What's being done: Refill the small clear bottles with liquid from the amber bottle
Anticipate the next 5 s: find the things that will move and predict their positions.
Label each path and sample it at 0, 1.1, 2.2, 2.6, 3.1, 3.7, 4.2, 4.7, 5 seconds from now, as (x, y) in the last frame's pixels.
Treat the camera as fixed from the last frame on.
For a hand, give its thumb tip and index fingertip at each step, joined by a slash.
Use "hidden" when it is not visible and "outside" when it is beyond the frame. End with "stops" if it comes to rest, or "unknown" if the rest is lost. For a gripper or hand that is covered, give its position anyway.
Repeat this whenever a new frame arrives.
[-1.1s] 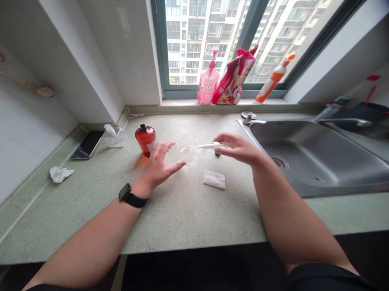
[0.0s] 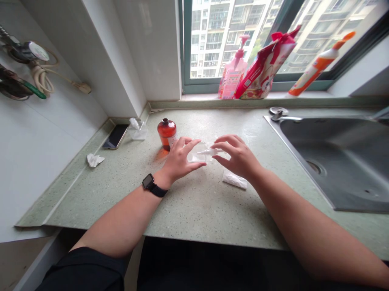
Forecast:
left hand: (206, 164)/(201, 141) (208, 166)/(203, 146) (207, 168)/(205, 145) stops
right hand: (214, 155)/(211, 151) (216, 156)/(209, 155) (212, 159)/(214, 155) (214, 154)/(214, 149) (211, 157)/(212, 158) (210, 162)/(211, 158) (212, 160)/(214, 153) (211, 161)/(212, 153) (210, 162)/(211, 157)

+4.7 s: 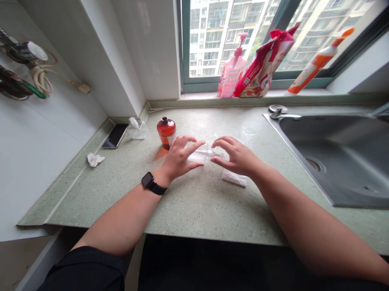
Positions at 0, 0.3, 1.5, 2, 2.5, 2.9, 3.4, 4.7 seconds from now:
small clear square bottle: (196, 155) (197, 157) hidden (132, 140) stops
white pump top: (211, 153) (212, 155) hidden (125, 133) stops
amber bottle: (167, 133) (167, 133) (167, 133) (167, 133) (167, 133) (167, 133) (168, 134) (189, 141)
black screw cap: hidden hidden hidden (239, 150) (239, 150) (239, 150) (239, 150) (219, 146)
right hand: (210, 159)/(211, 151) (209, 161)/(211, 156) (231, 137)/(227, 130) (232, 135)/(230, 128) (235, 133)/(235, 126) (247, 126)/(244, 123) (238, 148)/(236, 144) (219, 145)/(217, 145)

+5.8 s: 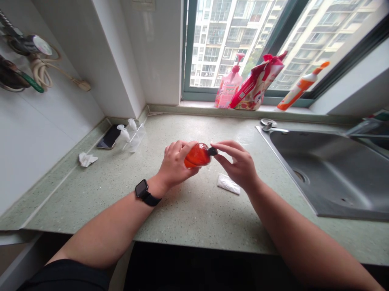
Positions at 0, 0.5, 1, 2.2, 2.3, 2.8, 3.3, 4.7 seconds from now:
amber bottle: (196, 156) (195, 156) (195, 156) (196, 157) (196, 157) (190, 152) (150, 128) (152, 132)
black screw cap: (213, 151) (211, 153) (211, 153) (211, 154) (212, 155) (206, 148) (150, 114) hidden
left hand: (200, 166)/(197, 145) (198, 165)/(196, 145) (196, 164)/(197, 144) (198, 166)/(198, 145) (199, 165)/(198, 144) (199, 162)/(192, 139) (162, 134)/(144, 119) (166, 135)/(155, 116)
right hand: (215, 155)/(210, 145) (213, 157)/(211, 153) (215, 158)/(212, 143) (212, 159)/(207, 153) (212, 158)/(208, 153) (215, 158)/(213, 145) (212, 158)/(212, 143) (219, 150)/(216, 146)

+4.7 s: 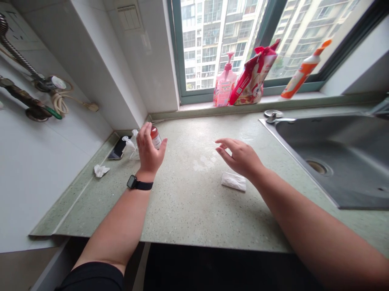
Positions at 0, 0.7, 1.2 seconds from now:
left hand: (166, 141)/(153, 125) (102, 134)/(126, 148) (112, 146)/(108, 143)

